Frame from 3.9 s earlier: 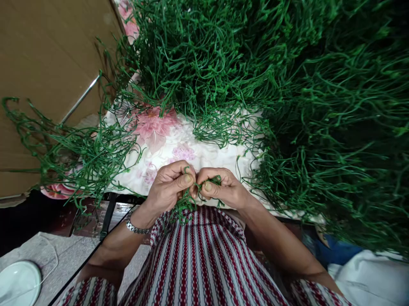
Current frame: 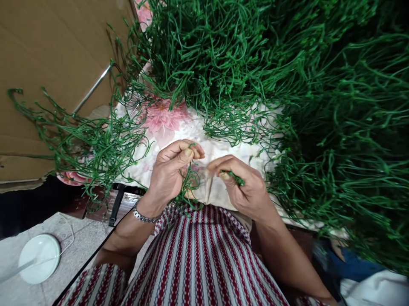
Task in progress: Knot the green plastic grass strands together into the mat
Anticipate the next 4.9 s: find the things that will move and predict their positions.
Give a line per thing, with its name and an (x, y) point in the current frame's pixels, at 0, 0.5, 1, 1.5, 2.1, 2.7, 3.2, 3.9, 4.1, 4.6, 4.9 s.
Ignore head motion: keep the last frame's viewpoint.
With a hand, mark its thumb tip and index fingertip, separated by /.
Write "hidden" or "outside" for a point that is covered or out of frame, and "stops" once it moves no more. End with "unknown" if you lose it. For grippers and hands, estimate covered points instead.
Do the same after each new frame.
bunch of green plastic grass strands: (189, 185) (192, 185) (195, 180) (194, 183) (195, 182) (193, 193) (191, 205) (189, 185) (196, 177) (211, 173) (210, 195)
small handful of green sprigs: (235, 178) (221, 177) (218, 180) (224, 180) (219, 178) (212, 184) (213, 203) (227, 166) (224, 160) (228, 163) (230, 198)
left hand: (194, 150)/(196, 159) (192, 159)/(185, 140) (193, 170)/(196, 174) (195, 173)/(199, 177) (197, 177)/(200, 179) (192, 180)/(195, 186) (190, 193)/(177, 204) (205, 162)/(195, 170) (208, 152)/(203, 159) (208, 158)/(206, 168) (196, 183)/(196, 187)
right hand: (219, 173)/(214, 177) (205, 174)/(208, 178) (206, 177)/(206, 176) (206, 181)/(200, 169) (204, 180)/(205, 177) (208, 185)/(201, 183) (220, 200)/(202, 205) (211, 162)/(209, 163) (207, 158)/(211, 148) (224, 165)/(218, 164) (242, 194)/(226, 199)

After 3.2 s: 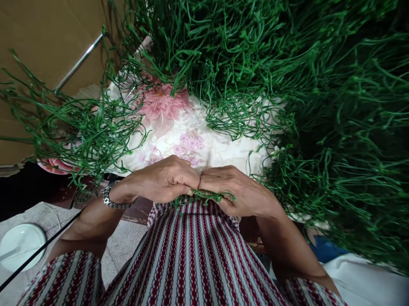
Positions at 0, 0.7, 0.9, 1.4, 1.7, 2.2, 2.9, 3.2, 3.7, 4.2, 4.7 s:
bunch of green plastic grass strands: (192, 198) (192, 177) (199, 170) (215, 166) (212, 189) (222, 162) (223, 170) (222, 171) (217, 174) (213, 177) (231, 187)
small handful of green sprigs: (215, 196) (233, 160) (231, 153) (233, 157) (232, 192) (291, 149) (261, 156) (270, 159) (249, 165) (237, 170) (269, 181)
left hand: (192, 186)/(178, 197) (210, 154)/(199, 162) (214, 144)/(208, 151) (212, 151)/(210, 161) (198, 176)/(199, 180) (253, 136)/(239, 144) (249, 142)/(238, 143) (253, 156)/(238, 154) (230, 155)/(230, 162) (220, 158)/(215, 168) (245, 183)/(228, 191)
right hand: (222, 193)/(203, 198) (217, 154)/(214, 156) (213, 150)/(218, 140) (228, 158)/(222, 157) (244, 188)/(228, 193) (269, 142)/(261, 143) (239, 154)/(242, 153) (247, 157)/(249, 154) (239, 162)/(236, 161) (245, 170)/(234, 167) (245, 182)/(244, 186)

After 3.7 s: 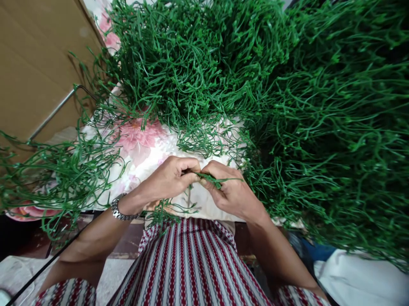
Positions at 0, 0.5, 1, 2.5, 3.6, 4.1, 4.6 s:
bunch of green plastic grass strands: (187, 194) (186, 197) (194, 206) (188, 205) (174, 196) stops
small handful of green sprigs: (213, 181) (207, 186) (223, 195) (212, 189) hidden hidden hidden
left hand: (197, 175)/(197, 181) (189, 178)/(185, 188) (203, 202)/(194, 210) (190, 180)/(186, 190) (190, 170)/(185, 178) (193, 169)/(188, 178) (189, 168)/(194, 171)
right hand: (204, 180)/(202, 179) (213, 185)/(204, 184) (205, 200)/(206, 203) (197, 194)/(210, 194) unknown

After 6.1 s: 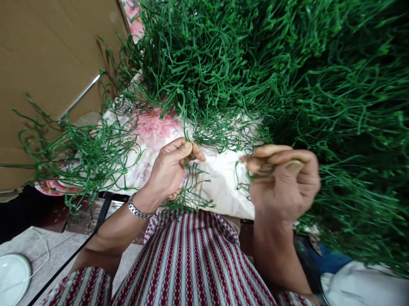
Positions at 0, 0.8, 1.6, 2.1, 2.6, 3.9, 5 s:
bunch of green plastic grass strands: (192, 180) (207, 168) (207, 166) (211, 176) (221, 176) (214, 180) (217, 181)
loose pile of green plastic stems: (86, 158) (86, 158) (86, 158) (79, 153) (68, 143) (83, 130) (87, 138)
left hand: (192, 143)/(197, 152) (194, 169)/(201, 160) (217, 206)/(220, 202) (132, 158)/(141, 155) (114, 156)/(127, 150) (105, 138)/(72, 106) (128, 142)/(108, 115)
right hand: (292, 161)/(272, 163) (231, 163)/(227, 166) (214, 171)/(213, 155) (217, 171)/(212, 152) (227, 170)/(224, 152) (221, 172)/(219, 155) (227, 173)/(224, 157)

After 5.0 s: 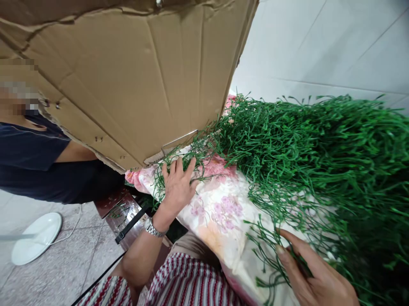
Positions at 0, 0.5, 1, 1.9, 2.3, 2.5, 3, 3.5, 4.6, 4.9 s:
bunch of green plastic grass strands: (268, 253) (277, 253) (280, 242) (266, 241) (271, 248) (269, 245) (271, 252) (262, 257) (250, 276) (264, 258)
loose pile of green plastic stems: (176, 166) (179, 177) stops
left hand: (196, 178)/(194, 157) (205, 195)/(206, 181) (279, 249)/(269, 225) (253, 234)/(272, 211) (260, 246)/(268, 251) (260, 243)/(269, 249) (262, 245)/(274, 247) (260, 245)/(263, 251) (261, 270)/(251, 280) (281, 247)/(277, 251)
right hand: (282, 250)/(280, 232) (290, 250)/(286, 230) (295, 230)/(306, 227) (281, 252)/(275, 243) (280, 259)/(273, 249) (276, 258)/(279, 237) (280, 262)/(276, 256) (274, 263)/(270, 258) (270, 282)/(272, 295) (319, 266)/(305, 268)

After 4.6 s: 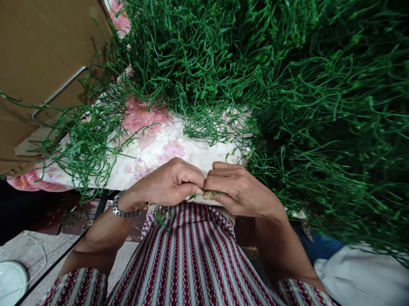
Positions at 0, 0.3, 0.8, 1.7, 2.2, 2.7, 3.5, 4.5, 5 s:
bunch of green plastic grass strands: (192, 197) (197, 178) (199, 176) (198, 184) (188, 193) (195, 180) (191, 186) (177, 171) (186, 175)
left hand: (199, 188)/(192, 201) (208, 161)/(207, 166) (203, 162)/(202, 163) (198, 173)/(193, 182) (197, 168)/(193, 173) (200, 160)/(201, 159) (204, 161)/(200, 166) (176, 132)/(168, 143) (191, 140)/(188, 149)
right hand: (207, 192)/(211, 198) (235, 160)/(228, 167) (200, 172)/(200, 167) (209, 175)/(208, 178) (215, 190)/(212, 196) (209, 165)/(205, 166) (193, 174)/(206, 180) (258, 155)/(247, 160) (191, 168)/(192, 171)

